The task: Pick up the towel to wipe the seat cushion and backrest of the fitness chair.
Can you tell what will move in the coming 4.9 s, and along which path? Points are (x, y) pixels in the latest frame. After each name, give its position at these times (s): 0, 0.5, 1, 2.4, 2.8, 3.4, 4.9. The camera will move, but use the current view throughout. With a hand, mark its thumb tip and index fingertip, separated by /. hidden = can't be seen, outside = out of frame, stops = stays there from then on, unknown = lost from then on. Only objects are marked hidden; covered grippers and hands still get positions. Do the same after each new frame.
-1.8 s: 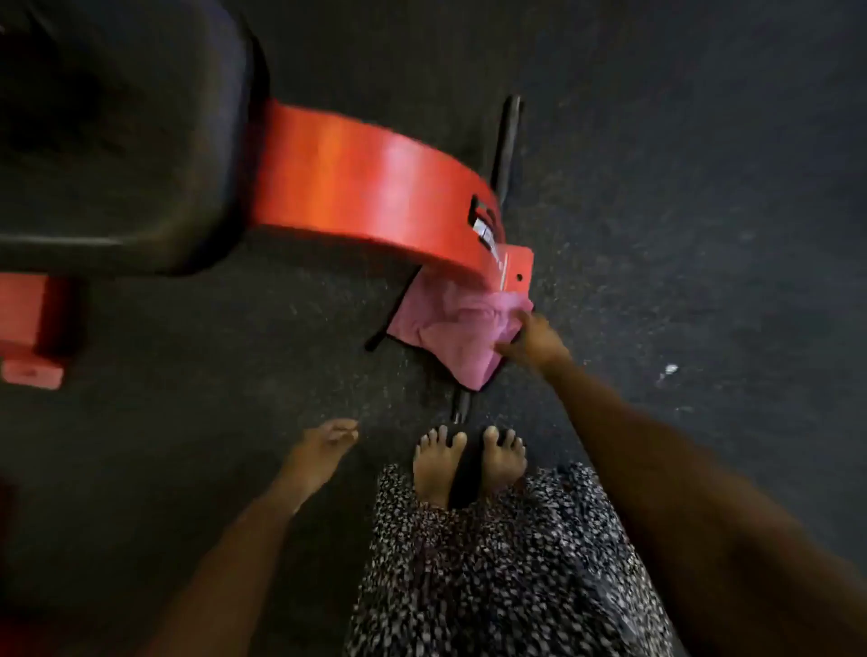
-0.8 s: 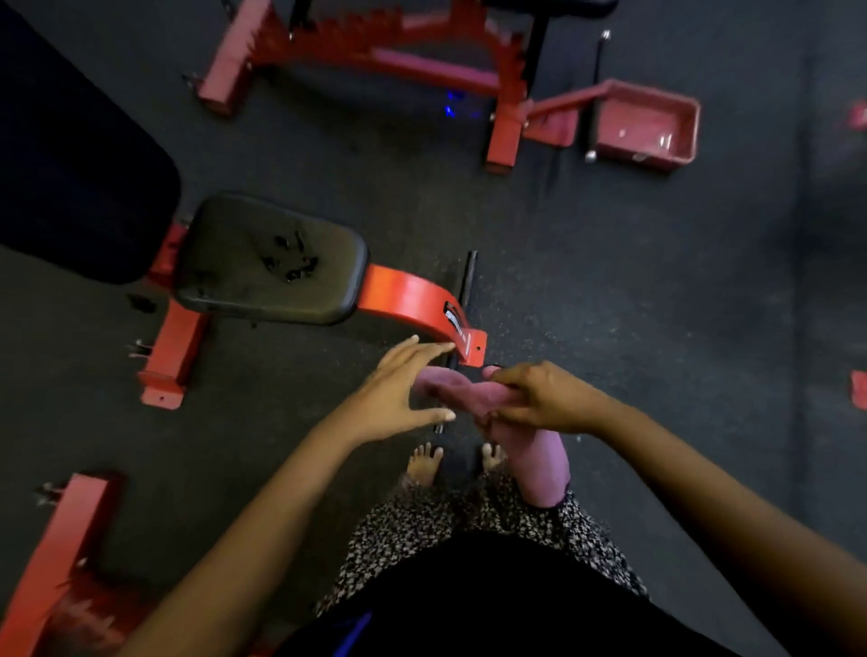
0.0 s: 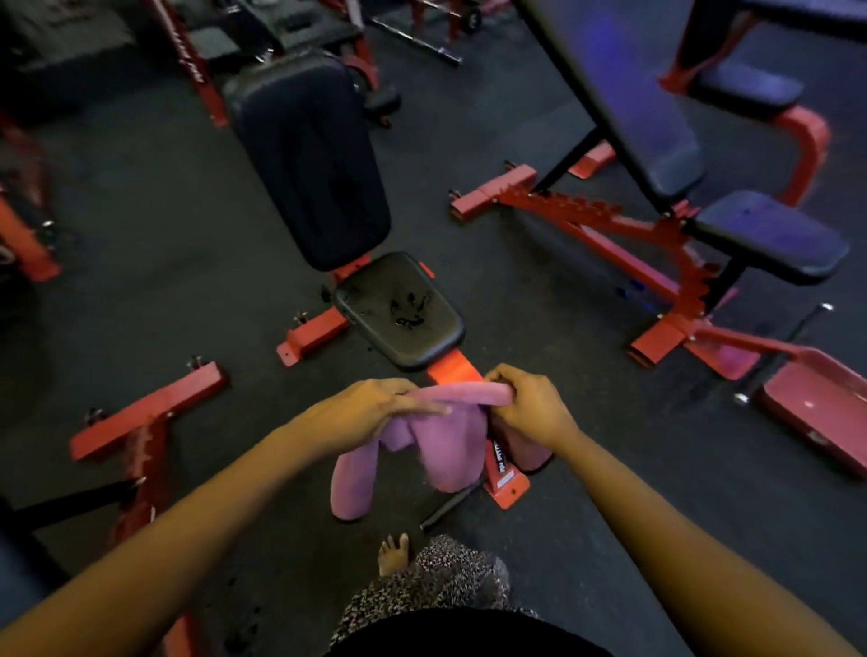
pink towel: (440, 431) (408, 411) (317, 377) (361, 283) (355, 269) (362, 286) (429, 312)
left hand: (410, 405)/(454, 399) (383, 427)/(374, 364) (306, 370)/(285, 348) (317, 295)/(335, 290) (321, 300)/(336, 297) (315, 284)/(338, 284) (378, 298)/(394, 287)
right hand: (488, 409)/(485, 393) (446, 374)/(431, 351) (333, 405)/(322, 380) (348, 307)/(347, 289) (353, 284)/(340, 268) (336, 308)/(333, 299) (406, 307)/(412, 295)

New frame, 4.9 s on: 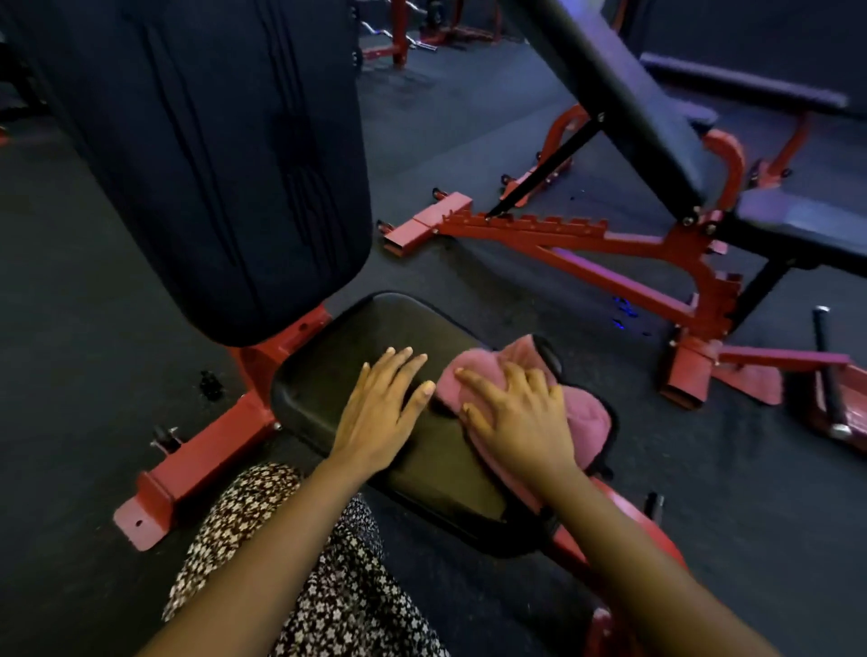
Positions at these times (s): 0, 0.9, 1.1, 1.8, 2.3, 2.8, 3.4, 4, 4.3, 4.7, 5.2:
pink towel: (526, 400) (563, 523) (633, 464) (586, 523) (574, 582) (504, 501) (329, 406) (370, 334) (385, 333) (420, 301) (510, 350)
left hand: (434, 391)/(426, 357) (467, 420)/(456, 382) (521, 464)/(510, 416) (516, 464)/(507, 420) (385, 500)/(349, 473) (301, 491)/(366, 468) (240, 449)/(281, 431) (283, 385)/(266, 398) (339, 353)/(303, 328) (460, 380)/(431, 337) (454, 383)/(431, 339)
right hand: (471, 397)/(470, 369) (513, 543)/(512, 488) (641, 438)/(658, 402) (568, 486)/(597, 442) (538, 604)/(508, 552) (467, 581)/(430, 543) (278, 432)/(275, 417) (331, 333)/(316, 309) (342, 330)/(331, 304) (404, 293)/(390, 274) (495, 340)/(485, 311)

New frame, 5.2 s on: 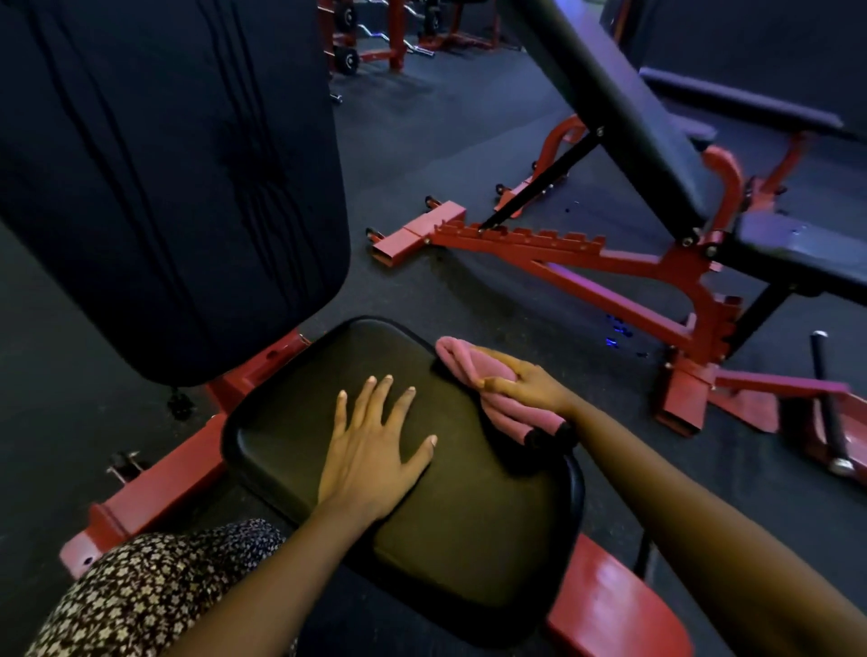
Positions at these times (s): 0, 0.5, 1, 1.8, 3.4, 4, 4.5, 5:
pink towel: (499, 393) (583, 513) outside outside (105, 98) (272, 142) (200, 327) (349, 257)
left hand: (434, 436)/(411, 378) (433, 435)/(409, 384) (420, 462)/(406, 412) outside outside outside (51, 277)/outside (99, 298)/(22, 253)
right hand: (483, 380)/(472, 348) (567, 499)/(587, 452) (559, 655)/(565, 560) outside (111, 97)/outside (247, 146)/(268, 84) (187, 335)/(190, 267) (353, 236)/(371, 220)

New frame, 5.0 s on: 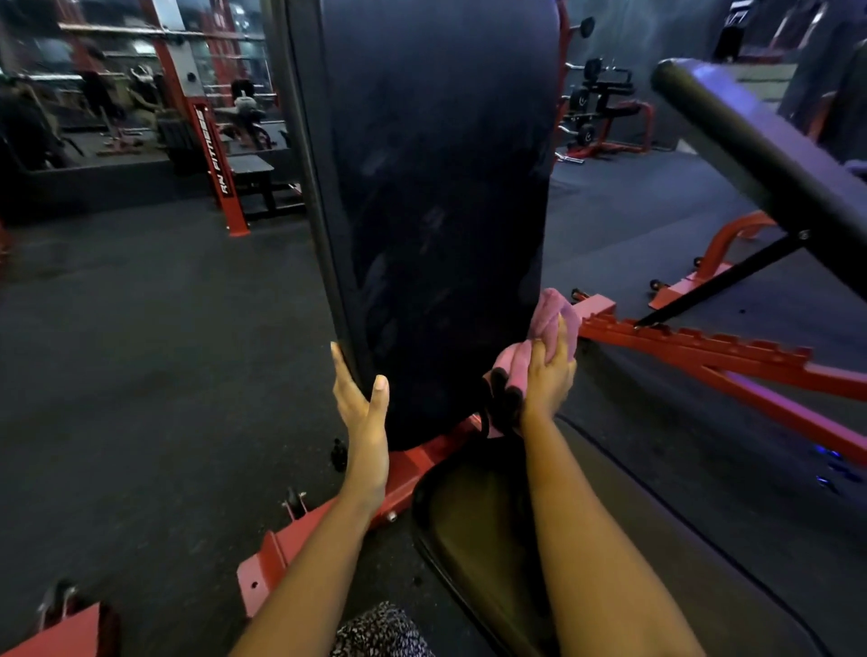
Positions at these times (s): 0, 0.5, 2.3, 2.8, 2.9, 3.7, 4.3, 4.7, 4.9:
pink towel: (534, 352) (530, 367) (538, 359) (439, 433) (425, 448) (404, 301) (440, 410) (385, 215) (376, 121)
left hand: (393, 379)/(337, 337) (403, 394)/(351, 329) (457, 243)/(474, 185) (418, 307)/(439, 265) (400, 338)/(424, 292) (240, 358)/(299, 329) (258, 353)/(294, 334) (292, 240)/(340, 241) (252, 176)/(310, 180)
right hand: (543, 334)/(557, 320) (533, 360)/(546, 319) (529, 326)/(576, 323) (421, 421)/(479, 401) (404, 437)/(457, 404) (373, 329)/(318, 297) (411, 446)/(376, 433) (353, 264)/(302, 244) (329, 162)/(284, 140)

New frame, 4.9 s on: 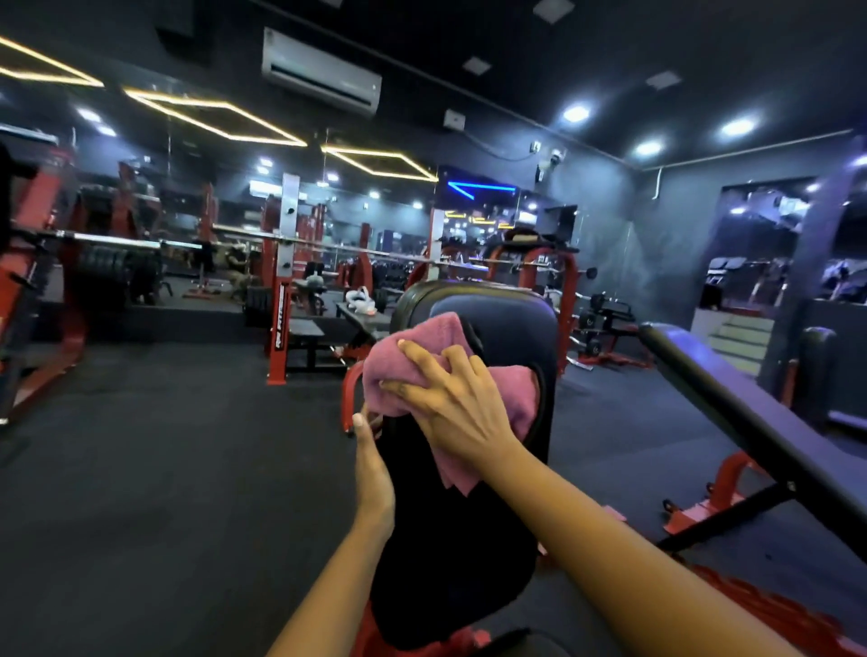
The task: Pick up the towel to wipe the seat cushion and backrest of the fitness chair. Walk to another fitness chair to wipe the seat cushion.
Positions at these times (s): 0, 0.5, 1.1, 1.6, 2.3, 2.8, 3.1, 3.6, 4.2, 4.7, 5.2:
pink towel: (444, 382) (515, 302) (563, 427) (549, 523) outside outside outside outside hidden hidden hidden
left hand: (367, 404)/(390, 399) (404, 336)/(397, 325) (408, 340)/(393, 331) (430, 405)/(387, 366) outside outside outside outside unknown
right hand: (411, 400)/(388, 384) (519, 290)/(505, 269) (566, 410)/(561, 383) (559, 498)/(565, 467) outside outside outside outside unknown

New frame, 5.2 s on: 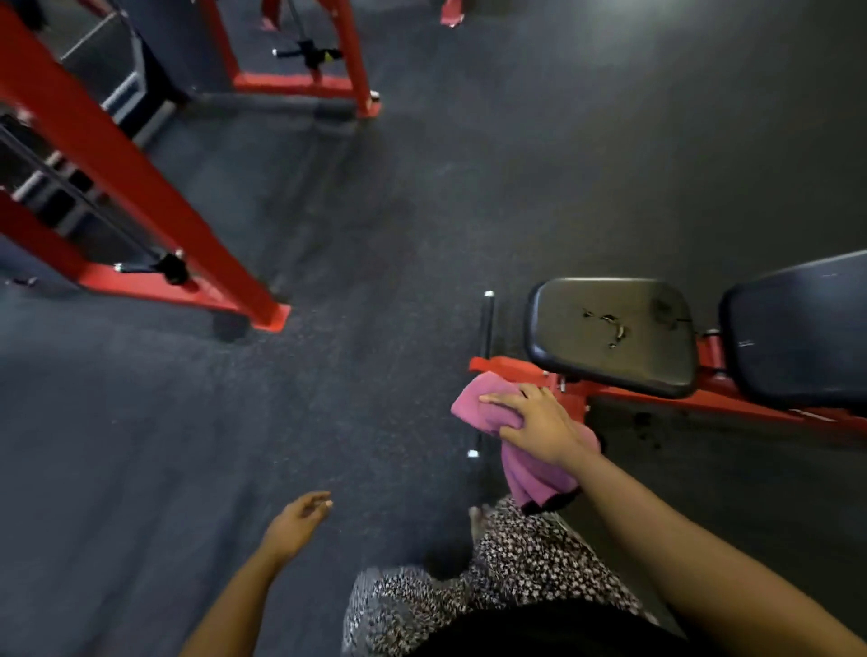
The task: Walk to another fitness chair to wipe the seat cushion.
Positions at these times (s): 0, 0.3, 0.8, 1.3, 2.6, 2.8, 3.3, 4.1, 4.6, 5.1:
pink towel: (523, 439) (481, 367) (549, 309) (615, 297) (631, 325) (586, 299) (581, 326) (609, 384) (628, 388) (538, 341)
left hand: (327, 509)/(327, 502) (371, 332)/(374, 332) (505, 239)/(506, 243) (594, 267)/(593, 275) (602, 264)/(592, 286) (594, 255)/(595, 285) (589, 282)/(608, 279) (594, 317)/(620, 326) (594, 333)/(622, 340) (594, 329)/(619, 339)
right hand: (498, 429)/(483, 401) (472, 351)/(467, 328) (551, 300)/(574, 280) (629, 286)/(654, 281) (633, 306)/(665, 305) (577, 280)/(604, 276) (577, 311)/(607, 308) (629, 382)/(654, 395) (640, 376)/(664, 405) (548, 337)/(553, 358)

